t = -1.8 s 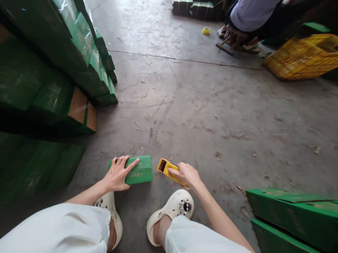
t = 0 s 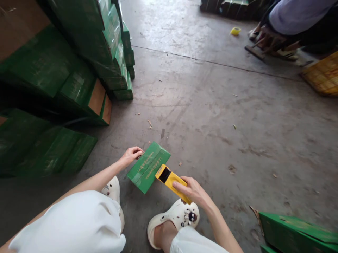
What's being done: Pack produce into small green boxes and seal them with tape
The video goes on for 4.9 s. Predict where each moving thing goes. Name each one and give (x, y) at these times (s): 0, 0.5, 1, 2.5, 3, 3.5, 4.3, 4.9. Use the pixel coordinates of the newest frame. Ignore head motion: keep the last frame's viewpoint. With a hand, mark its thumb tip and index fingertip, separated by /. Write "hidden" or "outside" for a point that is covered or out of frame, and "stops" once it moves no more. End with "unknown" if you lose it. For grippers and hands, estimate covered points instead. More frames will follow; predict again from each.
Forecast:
yellow tape dispenser: (172, 182) (172, 182) (179, 188) (156, 175) (171, 188) (170, 184) (140, 164) (163, 188)
small closed green box: (149, 167) (151, 164) (144, 161) (134, 149) (137, 151) (133, 146) (131, 136) (135, 140)
left hand: (144, 151)/(144, 153) (156, 187)/(153, 156) (141, 167)/(142, 145) (134, 162)/(137, 139) (126, 149)/(123, 136) (129, 156)/(130, 136) (125, 145)/(129, 123) (135, 154)/(127, 132)
right hand: (174, 182)/(177, 188) (173, 181)/(177, 187) (178, 187)/(182, 194) (157, 175)/(162, 182) (169, 185)/(174, 193) (170, 184)/(172, 190) (142, 163)/(145, 169) (163, 186)/(167, 194)

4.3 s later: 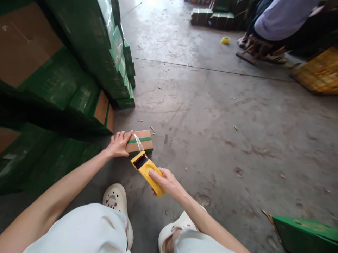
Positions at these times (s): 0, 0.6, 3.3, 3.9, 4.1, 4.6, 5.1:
yellow tape dispenser: (148, 172) (173, 196) (153, 164) (154, 164) (157, 162) (158, 161) (154, 154)
small closed green box: (135, 143) (139, 147) (137, 144) (136, 145) (138, 147) (140, 143) (68, 162)
left hand: (129, 153)/(132, 131) (140, 161)/(132, 140) (132, 150)/(130, 132) (136, 154)/(134, 134) (139, 160)/(138, 138) (143, 156)/(137, 133) (82, 177)/(69, 135)
right hand: (150, 170)/(152, 177) (174, 193)/(177, 202) (151, 161)/(154, 164) (156, 161)/(161, 168) (155, 157)/(159, 167) (154, 154)/(158, 165) (148, 146)/(157, 156)

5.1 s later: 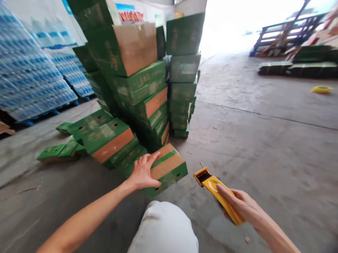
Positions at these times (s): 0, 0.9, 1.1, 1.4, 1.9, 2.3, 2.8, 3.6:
yellow tape dispenser: (218, 195) (194, 193) (201, 197) (215, 212) outside outside outside outside
small closed green box: (163, 170) (74, 111) (76, 109) (73, 114) hidden hidden hidden hidden
left hand: (158, 184)/(159, 152) (90, 125)/(92, 112) (89, 126)/(97, 118) (102, 132)/(108, 122) outside unknown
right hand: (214, 184)/(218, 199) (187, 181)/(198, 199) (193, 187)/(206, 206) (209, 199)/(219, 217) outside outside outside unknown

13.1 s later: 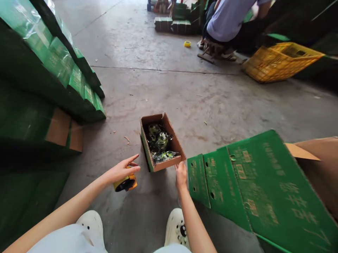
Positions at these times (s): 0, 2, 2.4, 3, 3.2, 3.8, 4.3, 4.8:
yellow tape dispenser: (126, 183) outside outside outside hidden hidden (139, 237) (160, 219)
small open green box of produce: (161, 143) outside outside outside (120, 233) (128, 215) (119, 215) (116, 223)
left hand: (140, 167)/(138, 155) outside/(92, 178) unknown
right hand: (178, 161)/(174, 155) (122, 220)/outside outside/(94, 249) unknown

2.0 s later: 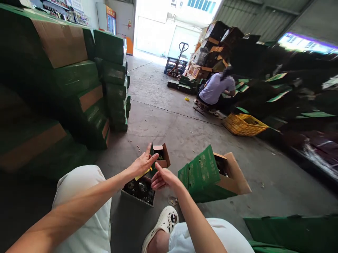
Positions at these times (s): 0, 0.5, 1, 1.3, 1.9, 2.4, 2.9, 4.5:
yellow tape dispenser: (144, 171) (157, 160) (161, 166) (169, 167) (172, 167) (161, 170) (167, 173) (171, 175)
small open green box of produce: (138, 190) (138, 190) (138, 190) (142, 186) (141, 186) (137, 185) (139, 183) hidden
left hand: (159, 155)/(151, 145) (169, 190)/(169, 156) (136, 169)/(135, 167) (130, 185)/(127, 179) (126, 178)/(130, 171) (129, 174)/(127, 169) (132, 171)/(133, 170) unknown
right hand: (156, 163)/(152, 181) (156, 162)/(152, 162) (161, 160)/(160, 165) (167, 162)/(165, 166) (171, 161)/(168, 166) (158, 172)/(163, 178) (167, 179)/(171, 182) (173, 184)/(174, 185)

